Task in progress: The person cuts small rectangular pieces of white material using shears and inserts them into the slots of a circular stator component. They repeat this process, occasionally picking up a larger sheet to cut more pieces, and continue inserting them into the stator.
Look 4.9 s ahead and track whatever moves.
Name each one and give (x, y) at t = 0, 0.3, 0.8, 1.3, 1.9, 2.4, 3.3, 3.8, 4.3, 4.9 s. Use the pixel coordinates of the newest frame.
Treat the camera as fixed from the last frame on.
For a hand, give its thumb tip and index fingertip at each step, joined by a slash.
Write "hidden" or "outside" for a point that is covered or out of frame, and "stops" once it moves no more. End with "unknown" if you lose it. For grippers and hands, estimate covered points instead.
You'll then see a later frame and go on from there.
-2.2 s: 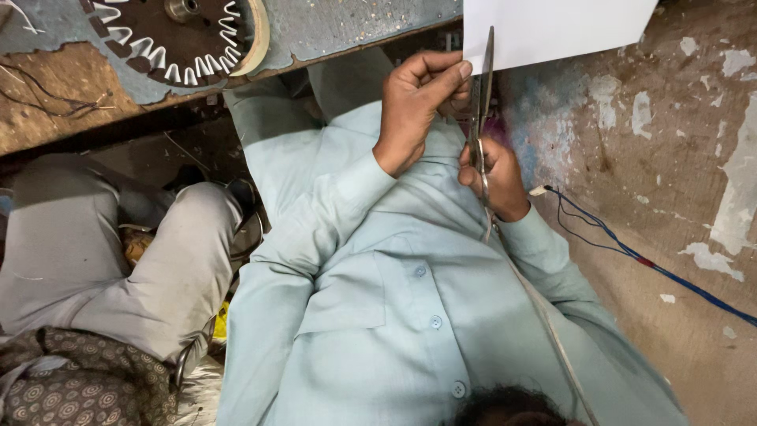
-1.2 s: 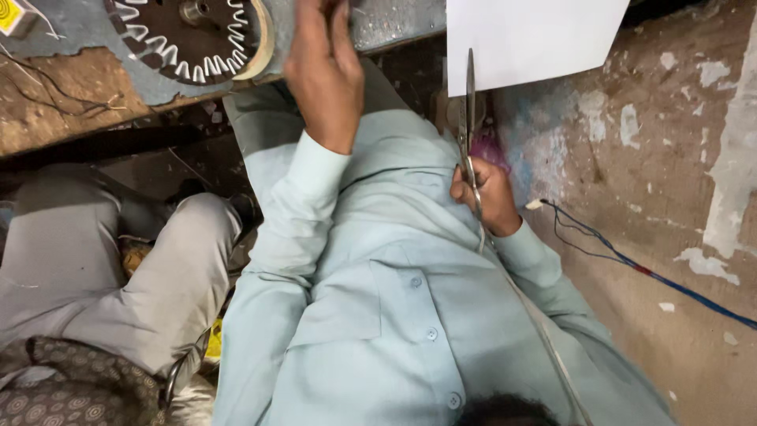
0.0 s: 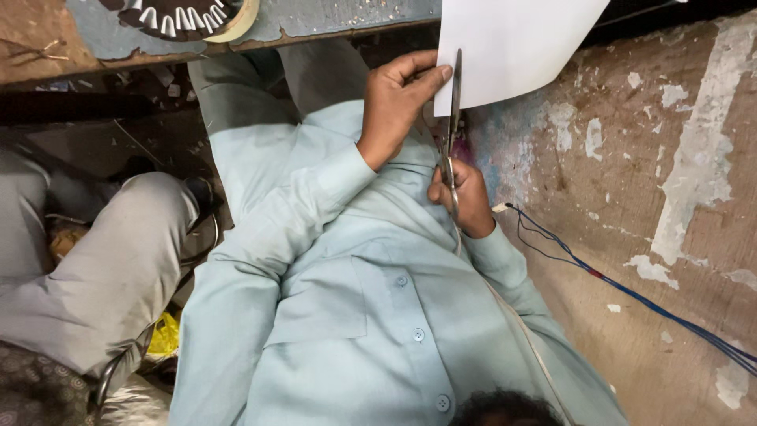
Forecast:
large metal shears: (451, 144) (448, 145) (449, 143) (449, 136) (450, 139) (445, 131) (450, 123) (458, 106) (462, 97) (473, 60)
large white sheet: (515, 47) (507, 62) (503, 61) (513, 68) (504, 69) (502, 69) (498, 67) (523, 3) outside outside
long white strip: hidden hidden hidden (451, 65) (448, 75) (442, 79) (447, 83) (469, 75) (473, 61) (480, 18)
left hand: (446, 65)/(448, 48) (440, 65)/(442, 46) (435, 72)/(437, 52) (448, 62)/(445, 39) (442, 68)/(441, 46) (442, 64)/(439, 44) (447, 54)/(444, 36) (467, 36)/(462, 13) (468, 10)/outside outside
right hand: (431, 187)/(436, 187) (428, 189)/(434, 181) (429, 183)/(437, 184) (429, 188)/(437, 185) (432, 181)/(438, 179) (427, 183)/(436, 174) (434, 173)/(442, 171) (438, 156)/(446, 151) (438, 147)/(448, 131) (453, 131)/(442, 79)

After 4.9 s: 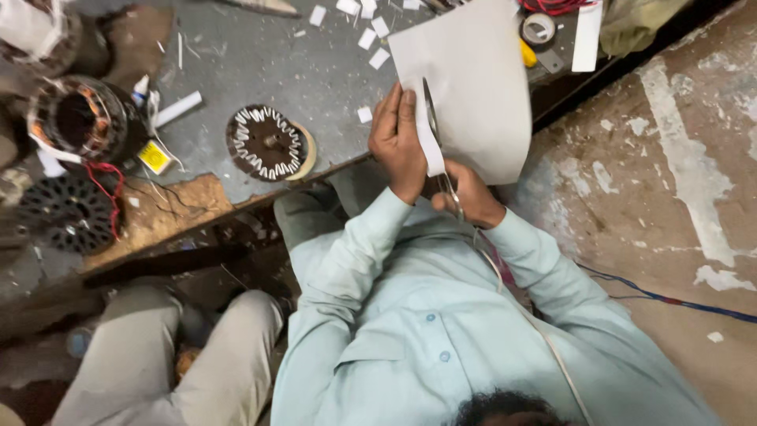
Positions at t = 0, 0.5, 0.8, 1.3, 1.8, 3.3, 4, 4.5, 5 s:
large metal shears: (441, 160) (439, 137) (435, 110) (415, 34) (427, 45) (519, 138) (520, 136) (481, 215) (478, 218)
large white sheet: (471, 85) (460, 69) (472, 46) (468, 5) (451, 34) (470, 104) (475, 116) (478, 125) (490, 132)
long white strip: (427, 136) (417, 124) (407, 103) (376, 27) hidden (355, 96) (355, 96) (355, 96) hidden
small white rectangular piece: (364, 115) (364, 115) (364, 115) (364, 115) (364, 115) (430, 180) (435, 158) (438, 164) (447, 171)
left hand: (412, 101)/(403, 86) (401, 73)/(389, 53) (397, 50)/(385, 29) outside outside (424, 184)/(422, 172) (431, 164)/(433, 157) (435, 172)/(437, 161) (442, 177)/(444, 167)
right hand: (436, 206)/(429, 177) (425, 187)/(432, 170) (421, 154)/(424, 146) (409, 108)/(409, 101) (417, 86)/(422, 100) (465, 153)/(470, 156) (465, 149)/(473, 153) (476, 250)/(483, 246) (469, 257)/(477, 250)

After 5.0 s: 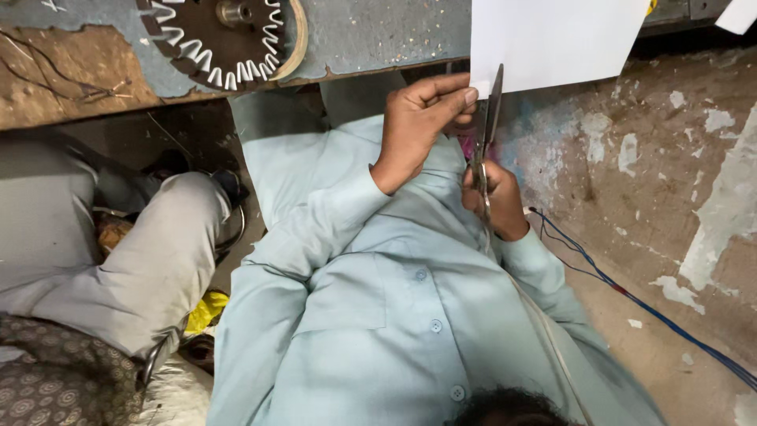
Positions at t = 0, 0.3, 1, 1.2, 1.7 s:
large white sheet: (556, 40) (551, 45) (548, 52) stops

